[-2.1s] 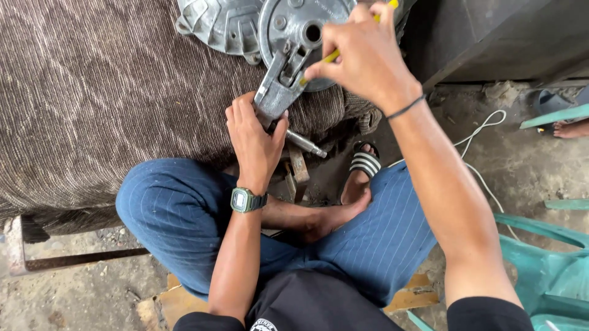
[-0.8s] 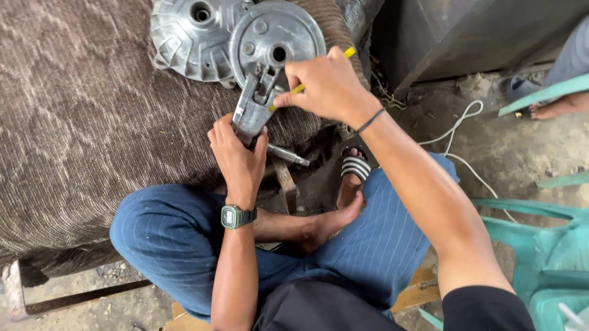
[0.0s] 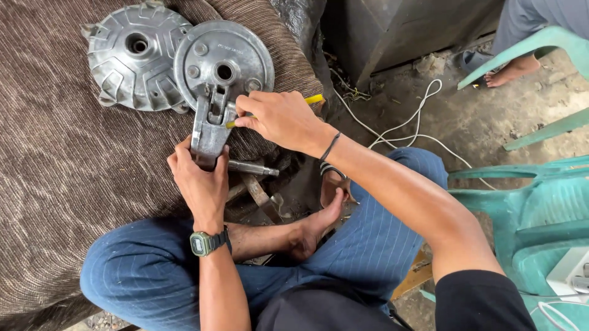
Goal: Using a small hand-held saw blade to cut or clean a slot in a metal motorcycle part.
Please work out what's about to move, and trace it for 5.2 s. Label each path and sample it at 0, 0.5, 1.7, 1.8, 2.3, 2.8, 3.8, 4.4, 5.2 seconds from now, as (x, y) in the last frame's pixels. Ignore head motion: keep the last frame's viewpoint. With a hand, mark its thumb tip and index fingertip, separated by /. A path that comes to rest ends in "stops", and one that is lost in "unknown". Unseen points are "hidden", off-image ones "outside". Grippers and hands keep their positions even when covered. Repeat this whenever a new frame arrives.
thin yellow hand tool: (274, 111) (271, 126) (272, 132) (274, 125) (275, 124) (275, 122) (275, 125) (271, 136) (273, 128)
right hand: (237, 123)/(247, 115) (237, 133)/(244, 127) (237, 139)/(249, 134) (240, 130)/(252, 127) (239, 127)/(253, 126) (241, 126)/(251, 121) (241, 126)/(251, 125) (237, 142)/(247, 135) (240, 129)/(248, 127)

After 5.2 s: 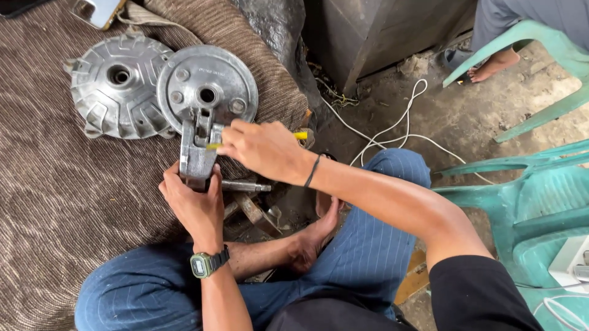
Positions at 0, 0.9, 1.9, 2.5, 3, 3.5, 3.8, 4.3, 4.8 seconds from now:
left hand: (219, 168)/(184, 165) (215, 170)/(166, 164) (340, 196)/(371, 230) (339, 194)/(369, 233) (340, 195)/(371, 236) (341, 194)/(372, 235) (339, 191)/(367, 233) (171, 170)/(133, 145) (54, 53)/outside
right hand: (224, 146)/(233, 143) (219, 155)/(235, 152) (221, 156)/(236, 154) (222, 156)/(237, 151) (221, 156)/(236, 151) (220, 154)/(236, 151) (221, 151)/(237, 145) (221, 159)/(230, 152) (222, 154)/(234, 147)

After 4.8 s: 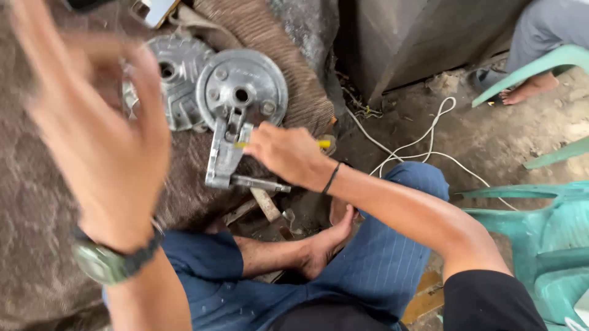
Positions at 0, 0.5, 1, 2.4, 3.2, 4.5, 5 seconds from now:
left hand: (136, 42)/(94, 12) (244, 169)/(205, 151) (242, 168)/(208, 148) (243, 165)/(212, 150) (244, 164)/(213, 148) stops

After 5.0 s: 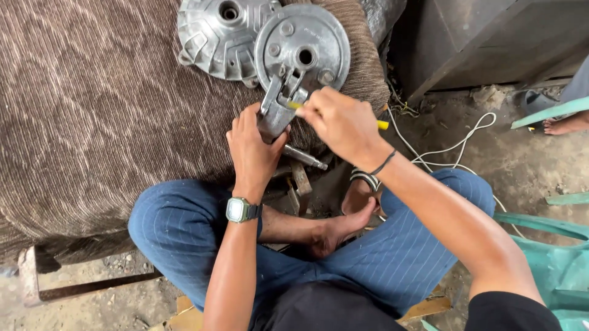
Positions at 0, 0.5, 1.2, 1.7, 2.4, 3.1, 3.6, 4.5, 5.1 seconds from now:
thin yellow hand tool: (338, 115) (339, 118) (330, 127) (333, 123) (341, 119) (350, 80) (344, 68) (329, 89) (340, 70)
right hand: (303, 115)/(313, 124) (301, 116)/(314, 123) (297, 121)/(310, 125) (304, 112)/(316, 119) (307, 110)/(320, 114) (305, 97)/(318, 102) (302, 95)/(315, 96) (295, 108)/(308, 104) (296, 115)/(315, 89)

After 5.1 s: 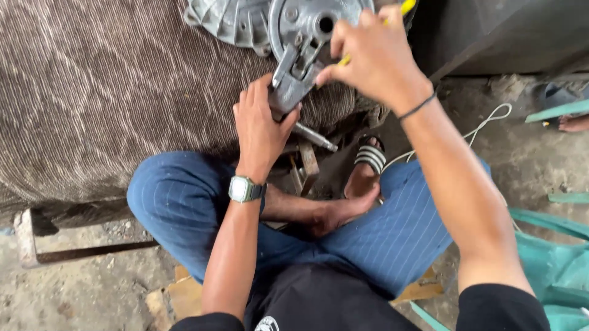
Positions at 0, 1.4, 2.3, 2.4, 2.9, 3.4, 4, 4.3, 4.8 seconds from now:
thin yellow hand tool: (364, 46) (361, 42) (349, 56) (342, 64) (355, 69) (334, 126) (321, 129) stops
right hand: (311, 93)/(334, 65) (309, 80)/(336, 60) (302, 91)/(337, 72) (301, 97)/(333, 78) (315, 98)/(338, 87) (315, 113)/(325, 122) (301, 120)/(311, 128) (300, 117)/(311, 122) (296, 114)/(306, 122)

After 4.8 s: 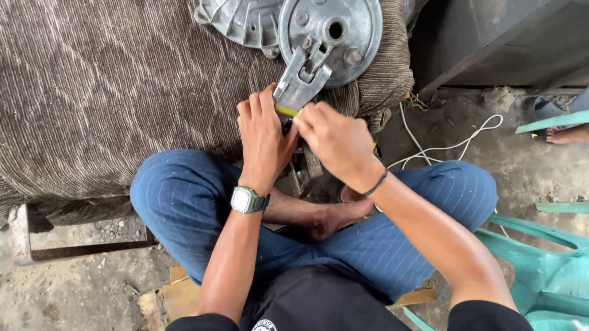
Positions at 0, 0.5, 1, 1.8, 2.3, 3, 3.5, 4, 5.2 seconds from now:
thin yellow hand tool: (326, 127) (341, 116) (335, 118) (333, 133) (330, 131) (339, 126) (343, 127) (337, 141) (344, 126)
left hand: (302, 117)/(275, 85) (303, 119)/(274, 86) (305, 114)/(279, 75) (303, 114)/(275, 79) (305, 125)/(274, 82) (315, 131)/(277, 83) stops
right hand: (301, 114)/(311, 122) (312, 107)/(323, 112) (316, 117)/(321, 112) (335, 130)/(329, 123) (329, 127)/(324, 118) (331, 127)/(325, 117) (335, 128)/(331, 117) (329, 135)/(325, 125) (337, 128)/(331, 120)

